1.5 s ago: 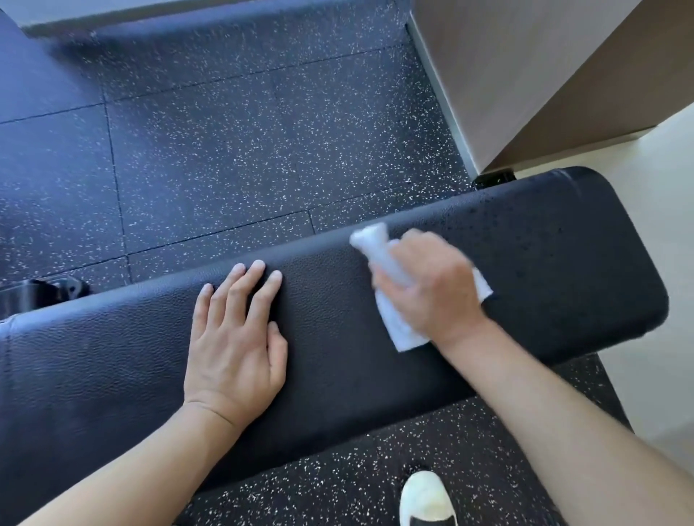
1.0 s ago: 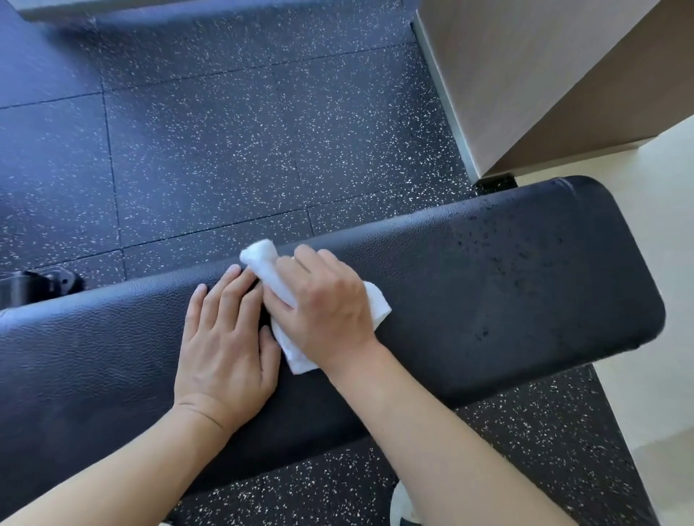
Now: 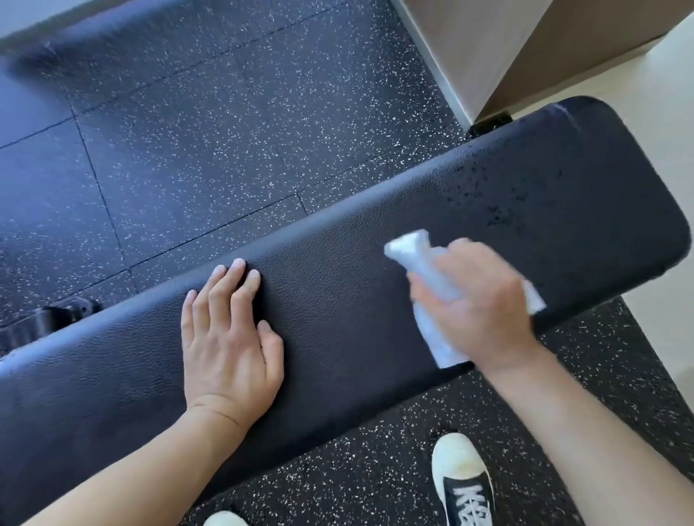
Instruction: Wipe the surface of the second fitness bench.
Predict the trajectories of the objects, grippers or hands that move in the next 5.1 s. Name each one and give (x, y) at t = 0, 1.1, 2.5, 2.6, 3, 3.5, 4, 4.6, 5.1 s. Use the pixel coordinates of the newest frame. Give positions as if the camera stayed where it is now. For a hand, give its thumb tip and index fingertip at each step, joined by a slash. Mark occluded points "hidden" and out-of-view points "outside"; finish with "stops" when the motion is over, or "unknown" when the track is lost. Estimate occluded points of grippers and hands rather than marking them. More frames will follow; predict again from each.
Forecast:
white tissue paper: (447, 295) (275, 241) (263, 244) (263, 243) (403, 229) (471, 254) (469, 228) (401, 223) (454, 155)
left hand: (261, 323)/(248, 277) (260, 323)/(249, 273) (262, 323)/(245, 278) (258, 325)/(243, 280) (358, 256)/(343, 230) (366, 257)/(347, 223) stops
right hand: (430, 255)/(434, 262) (259, 218)/(273, 225) (234, 228)/(250, 232) (230, 230)/(248, 232) (373, 212)/(387, 210) (440, 236)/(458, 241) (440, 210)/(459, 212) (380, 206)/(385, 189) (427, 139)/(441, 140)

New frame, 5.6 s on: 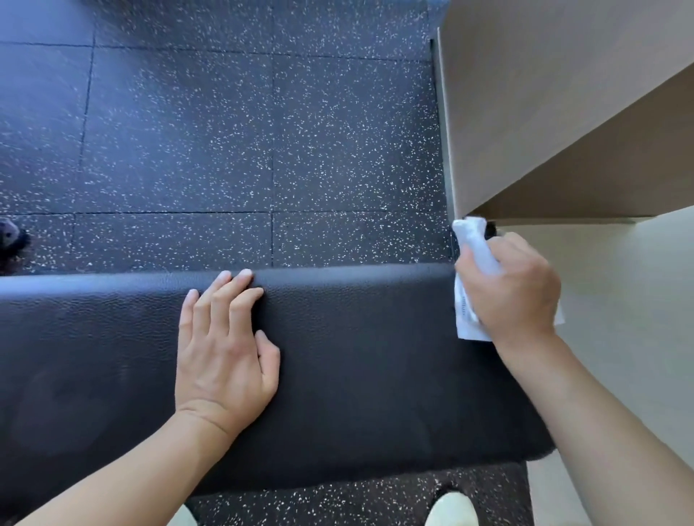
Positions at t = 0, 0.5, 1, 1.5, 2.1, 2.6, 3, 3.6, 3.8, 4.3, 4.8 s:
white tissue paper: (488, 278) (346, 280) (295, 295) (490, 392) (479, 423) (461, 452) (509, 333) (537, 417) (535, 273) (534, 417) (518, 264)
left hand: (257, 333)/(252, 291) (258, 334)/(253, 291) (258, 333)/(252, 291) (257, 334)/(252, 293) (258, 335)/(253, 296) (259, 339)/(256, 295) (406, 344)/(425, 305) (453, 323)/(458, 283) (450, 323)/(455, 283) (444, 324)/(452, 282) (443, 326)/(452, 284)
right hand: (480, 249)/(493, 272) (327, 260)/(327, 251) (281, 269)/(287, 270) (497, 361)/(486, 380) (489, 387)/(480, 413) (447, 418)/(450, 413) (498, 301)/(518, 321) (534, 374)/(537, 401) (521, 247)/(546, 265) (532, 381)/(536, 407) (502, 231)/(533, 253)

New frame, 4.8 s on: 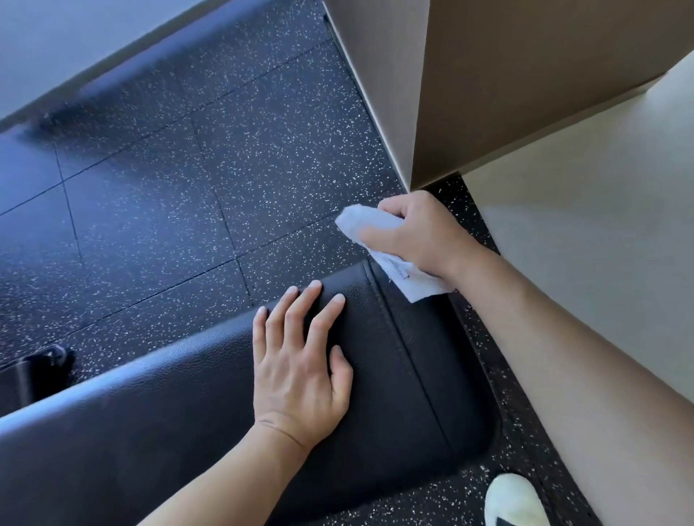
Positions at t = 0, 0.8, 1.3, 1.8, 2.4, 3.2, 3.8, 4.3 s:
white tissue paper: (393, 254) (479, 352) (469, 335) (471, 327) (487, 371) (508, 454) (416, 512) (403, 518)
right hand: (357, 227)/(407, 234) (461, 321)/(488, 347) (459, 300)/(474, 326) (459, 293)/(473, 319) (485, 325)/(483, 351) (527, 412)/(508, 399) (459, 503)/(459, 487) (440, 505)/(447, 497)

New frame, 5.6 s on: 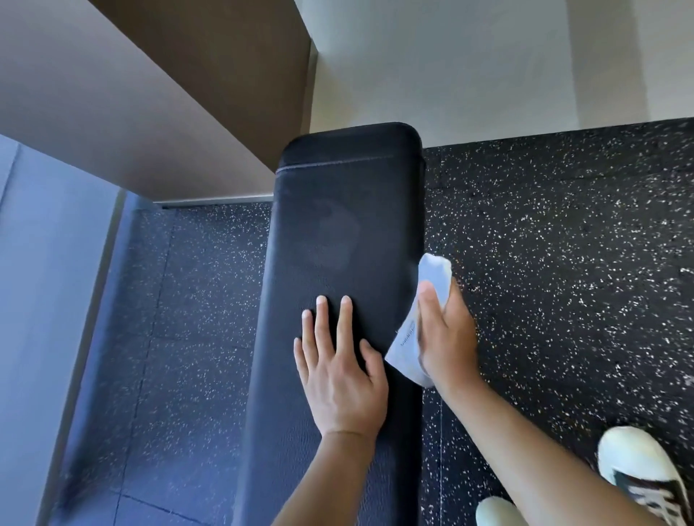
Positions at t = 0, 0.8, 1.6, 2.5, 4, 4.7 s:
white tissue paper: (421, 319) (421, 401) outside outside (346, 510) (334, 397)
left hand: (360, 345)/(343, 301) (357, 345)/(338, 302) (357, 343)/(341, 302) outside outside outside
right hand: (428, 285)/(421, 277) (424, 365)/(413, 352) (425, 495)/(413, 489) outside (329, 495)/(332, 480) (304, 390)/(315, 381)

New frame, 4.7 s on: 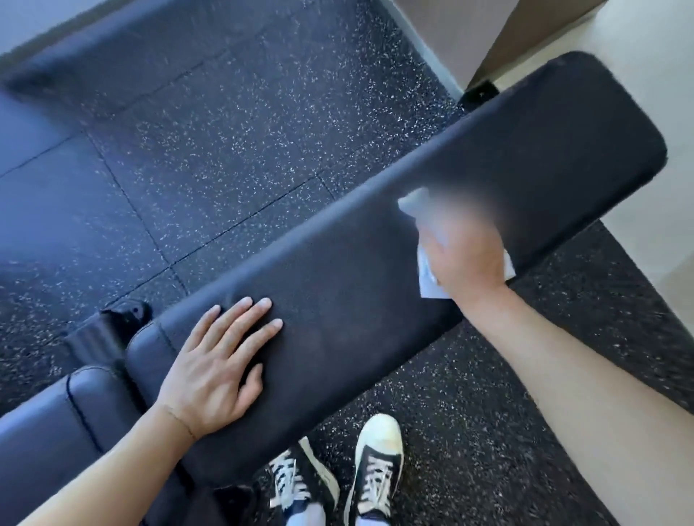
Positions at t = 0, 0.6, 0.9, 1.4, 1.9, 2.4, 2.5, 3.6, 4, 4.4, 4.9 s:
white tissue paper: (445, 247) (281, 296) (305, 237) (134, 344) (253, 258) (344, 201) (379, 175) (370, 188) (419, 153) (483, 112) (497, 108)
left hand: (257, 362)/(274, 317) (192, 340)/(168, 309) (173, 343)/(152, 325) (120, 374)/(124, 357) (191, 310)/(192, 301) (250, 257)/(256, 263) (286, 228)/(293, 244) (328, 197)/(334, 222) (326, 194)/(336, 222) (392, 154)/(398, 176) (467, 109)/(472, 131)
right hand: (432, 221)/(442, 224) (266, 274)/(269, 273) (278, 214)/(299, 231) (103, 338)/(117, 338) (217, 245)/(249, 255) (305, 184)/(337, 201) (339, 161)/(369, 177) (341, 174)/(353, 179) (380, 141)/(406, 149) (446, 99)/(468, 112) (468, 92)/(470, 103)

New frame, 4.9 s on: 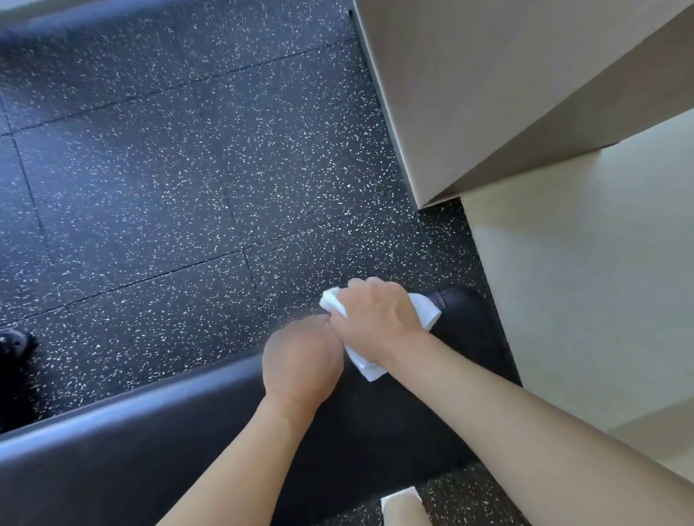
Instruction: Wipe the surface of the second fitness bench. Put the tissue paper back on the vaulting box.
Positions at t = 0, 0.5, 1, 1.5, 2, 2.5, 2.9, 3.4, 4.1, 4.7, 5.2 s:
white tissue paper: (362, 330) (450, 319) (445, 328) (417, 389) (300, 440) (235, 483) outside hidden hidden hidden hidden
left hand: (324, 327)/(324, 350) (329, 328)/(328, 328) (327, 327)/(328, 332) (279, 423)/(277, 374) (186, 512)/(193, 461) outside/(175, 485) outside unknown
right hand: (336, 304)/(341, 308) (437, 298)/(446, 299) (437, 305)/(444, 313) (405, 368)/(403, 359) (290, 415)/(285, 410) (224, 471)/(225, 463) outside unknown

